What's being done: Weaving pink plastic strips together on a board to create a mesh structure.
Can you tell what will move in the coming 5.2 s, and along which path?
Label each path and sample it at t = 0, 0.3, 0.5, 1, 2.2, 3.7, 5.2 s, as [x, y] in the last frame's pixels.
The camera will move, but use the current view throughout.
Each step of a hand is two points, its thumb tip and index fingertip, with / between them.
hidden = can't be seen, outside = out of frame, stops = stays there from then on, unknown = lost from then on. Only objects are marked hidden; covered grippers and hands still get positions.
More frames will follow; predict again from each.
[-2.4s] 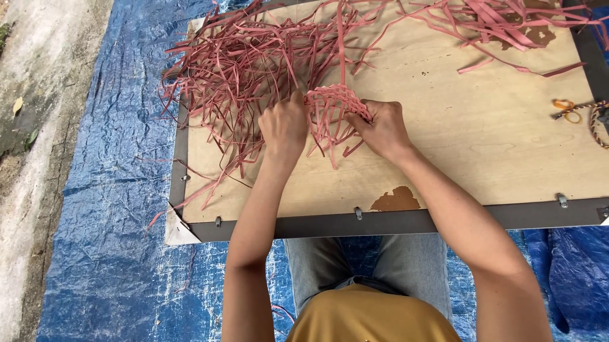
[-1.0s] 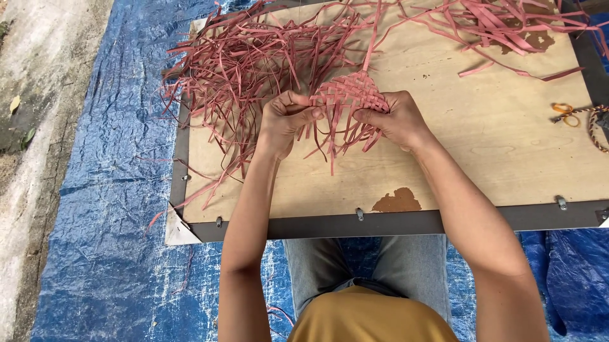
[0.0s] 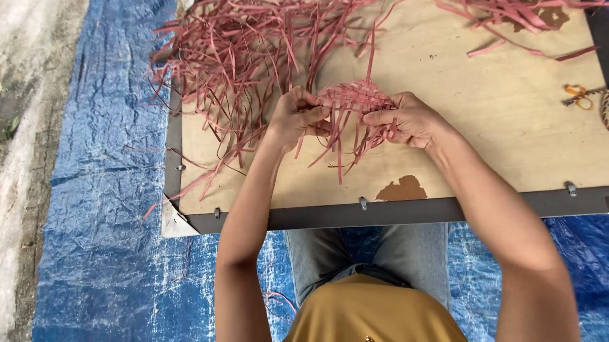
pink woven mesh piece: [354, 101] [364, 110] [365, 110] [365, 108] [353, 110] [352, 108] [351, 105]
left hand: [331, 111]/[319, 105] [341, 124]/[332, 120] [333, 122]/[328, 122] [331, 118]/[330, 119] [332, 115]/[329, 119] [324, 109]/[332, 107] [339, 122]/[336, 120]
right hand: [365, 121]/[372, 120] [375, 125]/[384, 124] [369, 131]/[387, 120] [374, 127]/[395, 99] [351, 118]/[358, 108] [348, 111]/[348, 101] [347, 111]/[350, 98]

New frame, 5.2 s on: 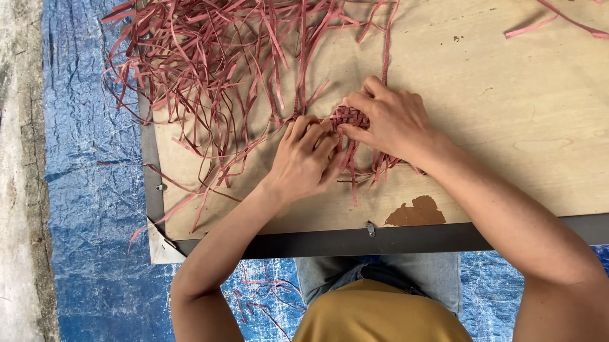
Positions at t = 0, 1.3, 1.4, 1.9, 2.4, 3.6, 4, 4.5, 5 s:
pink woven mesh piece: [352, 119] [370, 118] [366, 118] [362, 116] [366, 118] stops
left hand: [337, 144]/[334, 139] [362, 152]/[354, 127] [361, 152]/[353, 129] [354, 146]/[349, 139] [350, 149]/[360, 135] [350, 154]/[373, 132] [351, 152]/[376, 132] [345, 153]/[377, 130] [357, 153]/[382, 127]
right hand: [347, 125]/[351, 107] [396, 109]/[379, 103] [393, 123]/[382, 114] [384, 130]/[381, 124] [398, 150]/[382, 142] [387, 177]/[388, 150] [394, 178]/[386, 145] [389, 186]/[386, 154] [398, 195]/[380, 152]

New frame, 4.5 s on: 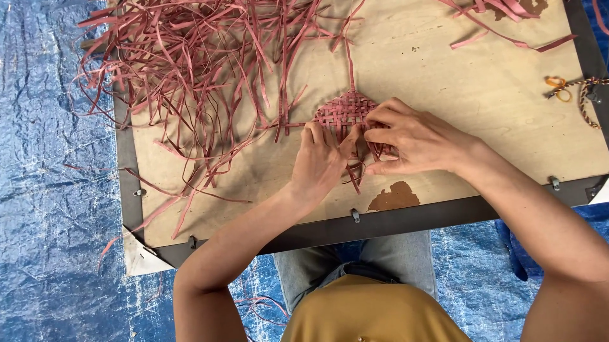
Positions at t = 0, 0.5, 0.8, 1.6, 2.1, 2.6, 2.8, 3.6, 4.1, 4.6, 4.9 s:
left hand: [330, 147]/[357, 124] [341, 147]/[362, 121] [332, 146]/[357, 124] [339, 148]/[358, 125] [348, 152]/[360, 124] [349, 153]/[361, 123] [350, 154]/[362, 123] [349, 153]/[360, 122] [347, 153]/[363, 120] [346, 145]/[360, 120] [346, 147]/[360, 120]
right hand: [372, 173]/[366, 146] [381, 179]/[362, 143] [396, 139]/[380, 122] [400, 130]/[393, 113] [395, 130]/[392, 113] [405, 136]/[388, 122] [402, 139]/[385, 121] [393, 125]/[392, 128] [395, 119]/[392, 117] [376, 117]/[383, 118] [368, 117]/[373, 107]

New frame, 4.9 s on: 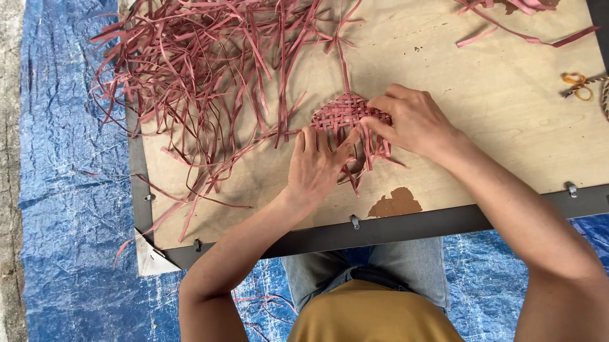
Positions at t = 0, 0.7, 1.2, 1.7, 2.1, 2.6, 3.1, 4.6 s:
pink woven mesh piece: [348, 114] [346, 114] [344, 110] [343, 109] [343, 114] [382, 150] [394, 164] [387, 149]
left hand: [346, 151]/[357, 126] [319, 132]/[314, 114] [320, 126]/[323, 110] [322, 123]/[322, 112] [323, 125]/[321, 110] [366, 173]/[350, 164] [396, 201]/[370, 191] [395, 181]/[393, 141]
right hand: [366, 122]/[372, 111] [362, 123]/[380, 122] [361, 124]/[375, 121] [359, 123]/[371, 122] [360, 116]/[371, 116] [403, 151]/[418, 149] [403, 152]/[409, 147] [401, 141]/[393, 121]

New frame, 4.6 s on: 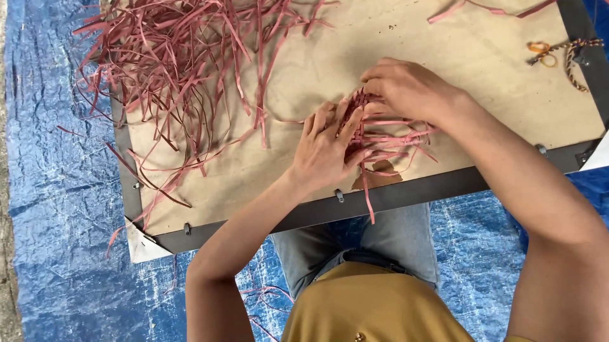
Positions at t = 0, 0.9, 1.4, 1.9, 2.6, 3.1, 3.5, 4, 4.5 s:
pink woven mesh piece: [360, 119] [364, 99] [366, 116] [364, 116] [363, 117] [363, 114] [360, 104] [391, 108] [408, 114]
left hand: [369, 149]/[363, 108] [358, 122]/[353, 102] [335, 119]/[340, 121] [334, 110]/[338, 59] [334, 91]/[341, 83] [328, 79]/[329, 69] [317, 77]/[281, 62] [339, 89]/[332, 65] [344, 102]/[336, 95]
right hand: [373, 111]/[364, 93] [378, 158]/[380, 146] [387, 142]/[387, 141] [391, 137]/[393, 138] [395, 139]/[393, 144] [407, 132]/[400, 141] [412, 115]/[416, 131] [446, 123]/[456, 140] [476, 138]/[476, 156]

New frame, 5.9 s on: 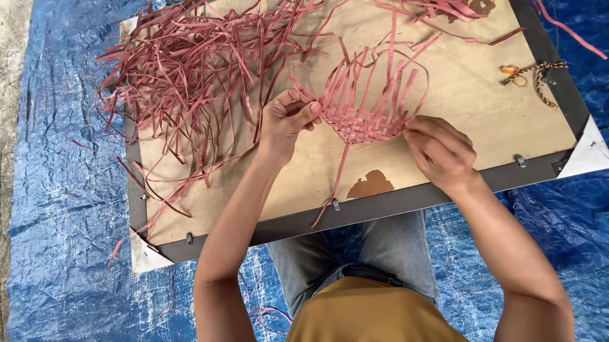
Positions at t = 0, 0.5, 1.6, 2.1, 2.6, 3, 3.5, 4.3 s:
pink woven mesh piece: [363, 121] [354, 131] [346, 137] [348, 140] stops
left hand: [319, 104]/[312, 102] [314, 112]/[308, 100] [312, 125]/[309, 122] [333, 146]/[332, 126] [337, 153]/[336, 134] [337, 154]/[335, 136] [335, 156]/[338, 136] [332, 155]/[344, 134]
right hand: [409, 127]/[406, 139] [395, 134]/[394, 140] [386, 140]/[379, 141] [368, 147]/[366, 128] [365, 148]/[358, 131] stops

